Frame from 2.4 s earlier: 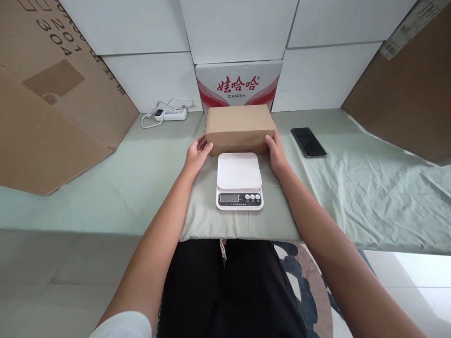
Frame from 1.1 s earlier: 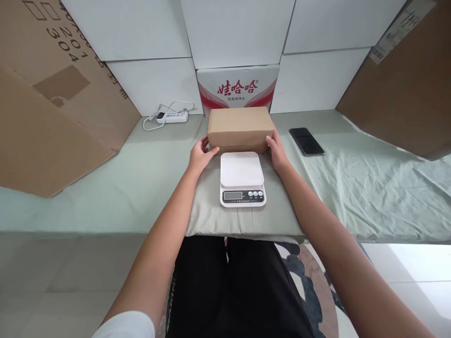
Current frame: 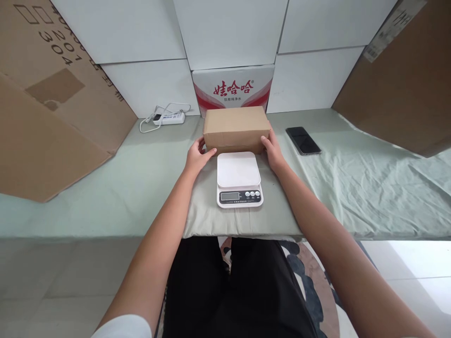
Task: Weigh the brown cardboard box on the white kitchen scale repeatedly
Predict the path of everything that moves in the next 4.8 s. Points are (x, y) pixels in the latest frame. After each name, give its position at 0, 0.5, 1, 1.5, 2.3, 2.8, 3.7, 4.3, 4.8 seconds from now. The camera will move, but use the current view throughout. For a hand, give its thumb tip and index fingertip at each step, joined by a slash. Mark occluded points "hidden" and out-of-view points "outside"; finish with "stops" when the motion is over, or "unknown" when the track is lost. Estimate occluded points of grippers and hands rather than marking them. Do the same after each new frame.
brown cardboard box: (236, 130) (237, 127) (239, 124) (244, 125) (245, 150) stops
left hand: (216, 150)/(208, 136) (216, 148)/(206, 133) (217, 147)/(206, 131) (197, 144)/(204, 134) (196, 170)/(200, 157) (195, 169)/(199, 155) (201, 173)/(202, 156) stops
right hand: (260, 135)/(259, 119) (260, 136)/(265, 116) (264, 135)/(273, 110) (270, 137)/(282, 109) (277, 165)/(286, 134) (278, 166)/(283, 134) (282, 165)/(281, 131) stops

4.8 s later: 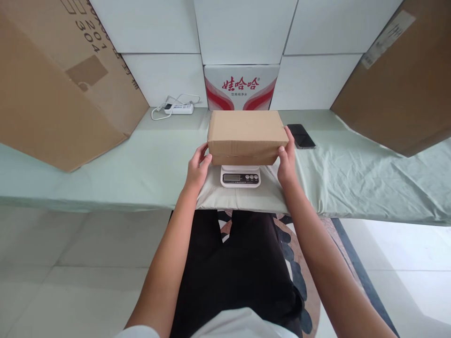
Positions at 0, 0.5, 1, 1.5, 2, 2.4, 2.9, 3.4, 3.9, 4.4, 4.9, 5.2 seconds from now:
brown cardboard box: (247, 137) (246, 138) (251, 127) (246, 112) (242, 121) (242, 121) (246, 124) (244, 136) (251, 120) (242, 121) stops
left hand: (210, 153)/(210, 144) (211, 154)/(211, 144) (212, 148)/(215, 136) (213, 121)/(219, 121) (214, 123)/(218, 130) (212, 122)/(217, 124) (205, 137)/(216, 127) (203, 152)/(213, 140) (206, 132)/(217, 122) (213, 129)/(216, 127) stops
right hand: (279, 148)/(280, 126) (278, 148)/(281, 126) (280, 140)/(280, 118) (260, 121)/(269, 106) (256, 128)/(267, 120) (259, 127)/(270, 116) (265, 144)/(281, 115) (267, 154)/(280, 127) (276, 139)/(287, 113) (263, 122)/(268, 111) (261, 128)/(268, 114) (261, 128)/(268, 115)

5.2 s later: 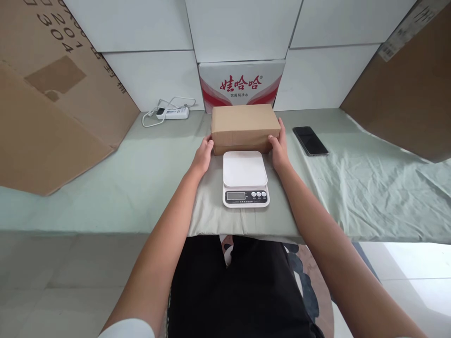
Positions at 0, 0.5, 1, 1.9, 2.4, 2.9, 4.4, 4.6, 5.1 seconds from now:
brown cardboard box: (245, 129) (250, 119) (251, 146) (242, 116) (240, 130) (241, 129) (253, 149) (253, 149) (245, 114)
left hand: (211, 138)/(214, 135) (212, 141)/(215, 130) (205, 170)/(212, 157) (205, 137)/(209, 132) (208, 140)/(210, 140) (208, 140)/(211, 135) (209, 170)/(215, 157) (210, 171)/(217, 158) (206, 139)/(211, 135)
right hand: (267, 135)/(274, 118) (272, 137)/(283, 112) (281, 172)/(294, 140) (272, 130)/(276, 104) (265, 136)/(272, 115) (267, 137)/(273, 117) (290, 167)/(297, 136) (289, 168)/(297, 135) (273, 128)/(279, 99)

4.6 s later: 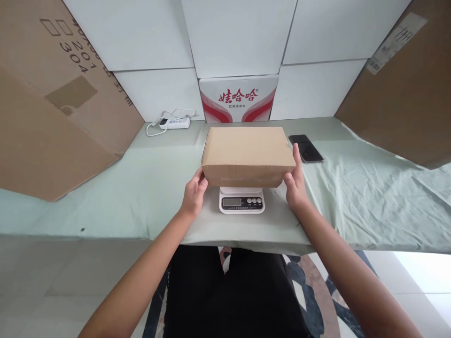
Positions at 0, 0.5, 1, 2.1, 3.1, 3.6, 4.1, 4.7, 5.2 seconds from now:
brown cardboard box: (247, 157) (240, 125) (235, 137) (240, 138) (245, 156) (247, 156) (247, 155) (240, 128) (240, 136)
left hand: (206, 178)/(213, 166) (203, 147)/(209, 144) (205, 146)/(209, 146) (210, 148)/(217, 145) (204, 181)/(212, 164) (205, 181)/(212, 164) (206, 182)/(212, 163) (203, 140)/(211, 137) (202, 144)/(209, 141)
right hand: (281, 175)/(289, 144) (265, 138)/(271, 111) (254, 145)/(265, 123) (258, 147)/(267, 129) (273, 176)/(286, 148) (274, 173)/(286, 146) (275, 172)/(287, 145) (268, 138)/(272, 114) (265, 140)/(272, 123)

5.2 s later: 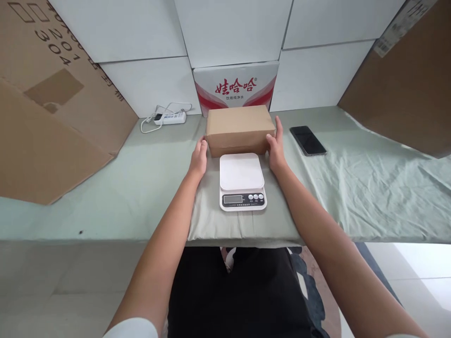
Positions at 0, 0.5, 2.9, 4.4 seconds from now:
brown cardboard box: (240, 131) (239, 121) (240, 130) (247, 154)
left hand: (200, 140)/(207, 137) (205, 138)/(214, 135) (202, 138)/(210, 136) (200, 178)/(209, 161)
right hand: (266, 134)/(273, 116) (264, 134)/(274, 111) (266, 135)/(270, 117) (291, 171)/(298, 139)

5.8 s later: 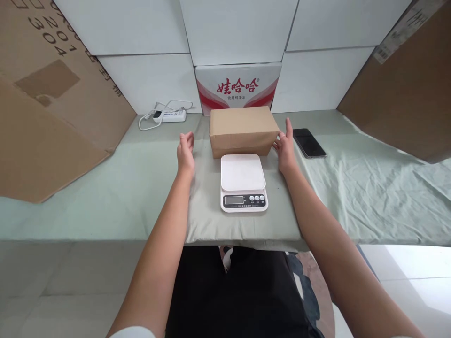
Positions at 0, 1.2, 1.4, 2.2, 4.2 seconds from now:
brown cardboard box: (243, 131) (249, 150) (249, 150) (247, 150) (243, 130)
left hand: (180, 132)/(194, 130) (199, 172)/(211, 158) (198, 174)/(211, 158) (176, 169)/(190, 151) unknown
right hand: (278, 134)/(284, 115) (283, 169)/(289, 137) (284, 169)/(289, 138) (302, 154)/(294, 141) (268, 134)/(272, 117)

